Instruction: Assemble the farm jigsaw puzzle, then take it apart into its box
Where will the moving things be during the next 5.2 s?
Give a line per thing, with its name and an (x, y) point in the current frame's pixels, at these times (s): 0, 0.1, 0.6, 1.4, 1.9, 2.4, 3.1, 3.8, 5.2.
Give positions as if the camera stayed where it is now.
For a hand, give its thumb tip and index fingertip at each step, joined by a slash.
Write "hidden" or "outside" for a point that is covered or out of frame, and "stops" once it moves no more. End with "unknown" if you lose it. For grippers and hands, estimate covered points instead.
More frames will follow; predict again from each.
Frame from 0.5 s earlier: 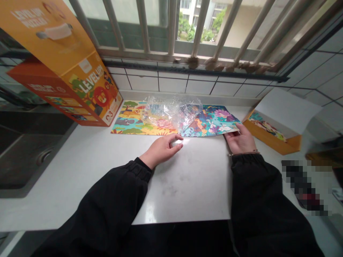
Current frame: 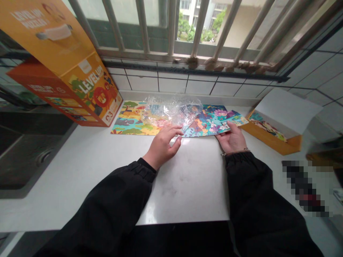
blue and purple jigsaw puzzle: (211, 120) (211, 120) (209, 120) (216, 123) (216, 123) (216, 123) (194, 138) stops
clear plastic bag: (171, 112) (170, 111) (156, 105) (147, 109) stops
stack of colorful puzzle pieces: hidden hidden hidden hidden hidden hidden (235, 113) (189, 132) (191, 135)
left hand: (182, 140)/(185, 137) (185, 140)/(188, 134) (171, 128)/(170, 122) (175, 133)/(177, 133) (182, 142)/(186, 135) (185, 147)/(190, 138) (192, 157)/(186, 160) (183, 132)/(180, 138) (189, 142)/(189, 134)

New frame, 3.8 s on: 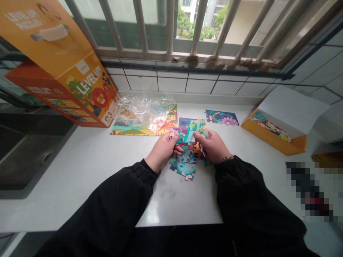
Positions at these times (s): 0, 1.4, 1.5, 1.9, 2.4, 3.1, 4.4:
stack of colorful puzzle pieces: (189, 133) (191, 136) (191, 136) (193, 137) (195, 136) (189, 135) (188, 139)
left hand: (182, 133)/(179, 139) (188, 143)/(189, 135) (190, 145)/(192, 135) (193, 146)/(195, 139) (195, 149)/(196, 146) (185, 134)/(189, 138) (194, 143)/(193, 144)

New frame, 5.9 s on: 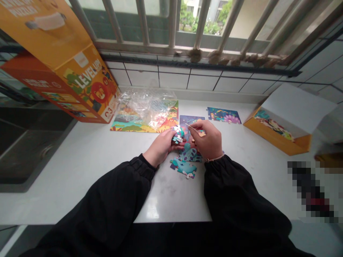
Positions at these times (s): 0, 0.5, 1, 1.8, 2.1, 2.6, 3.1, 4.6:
right hand: (190, 128)/(190, 130) (197, 138)/(200, 129) (198, 134)/(200, 134) (200, 143)/(205, 136) (201, 142)/(205, 140) (201, 142)/(208, 137) (181, 143)/(181, 143) (182, 176)/(177, 158)

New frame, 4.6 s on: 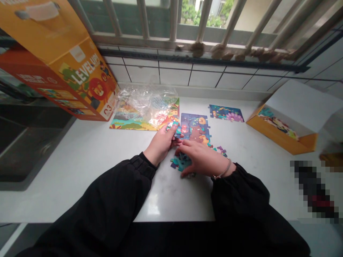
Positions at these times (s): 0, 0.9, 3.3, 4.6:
stack of colorful puzzle pieces: (175, 131) (182, 134) (179, 130) (177, 132)
left hand: (180, 123)/(177, 128) (184, 125)/(184, 132) (187, 125)/(184, 128) (184, 123)/(182, 130)
right hand: (182, 175)/(177, 157) (185, 133)/(189, 132) (182, 134)/(183, 131) (210, 152)/(219, 150)

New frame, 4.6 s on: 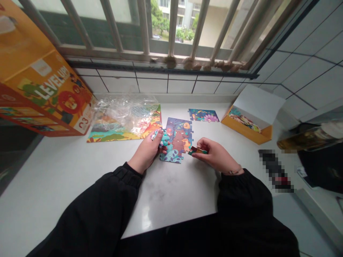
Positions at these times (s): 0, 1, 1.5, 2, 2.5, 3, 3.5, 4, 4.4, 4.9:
blue and purple jigsaw puzzle: (177, 140) (177, 140) (177, 140) (178, 145) (178, 146) (179, 148) (178, 149) (176, 150) (176, 156) (174, 156)
stack of colorful puzzle pieces: (159, 138) (165, 139) (165, 138) (166, 141) (167, 142) stops
left hand: (164, 130)/(165, 136) (176, 141)/(170, 136) (172, 137)/(169, 135) (174, 142)/(170, 139) (175, 145)/(171, 140) stops
right hand: (192, 153)/(199, 150) (171, 128)/(171, 132) (195, 121)/(192, 121) (183, 128)/(187, 122) (185, 124)/(187, 127) (191, 117)/(189, 127) (183, 129)/(184, 126) (184, 129)/(186, 129) (181, 135)/(180, 135) (183, 130)/(182, 130)

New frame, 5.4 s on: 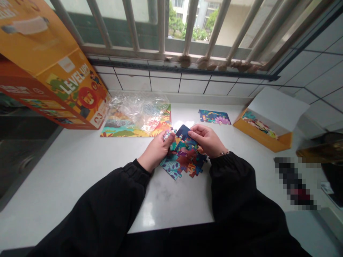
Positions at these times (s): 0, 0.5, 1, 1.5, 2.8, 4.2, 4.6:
clear plastic bag: (137, 112) (137, 112) (137, 112) (137, 112) (137, 112) (146, 117) (156, 123)
stack of colorful puzzle pieces: (170, 137) (171, 137) (176, 139) (167, 134) (175, 138) (191, 134) (185, 139)
left hand: (178, 131)/(178, 137) (178, 133)/(175, 133) (180, 135)/(178, 134) (173, 129)/(168, 129) (179, 134)/(177, 129) (159, 128)/(154, 124) (174, 139)/(177, 138)
right hand: (188, 133)/(190, 135) (183, 135)/(186, 137) (180, 132)/(184, 130) (176, 157)/(176, 146) (181, 131)/(183, 121) (191, 121)/(188, 126) (181, 131)/(178, 131)

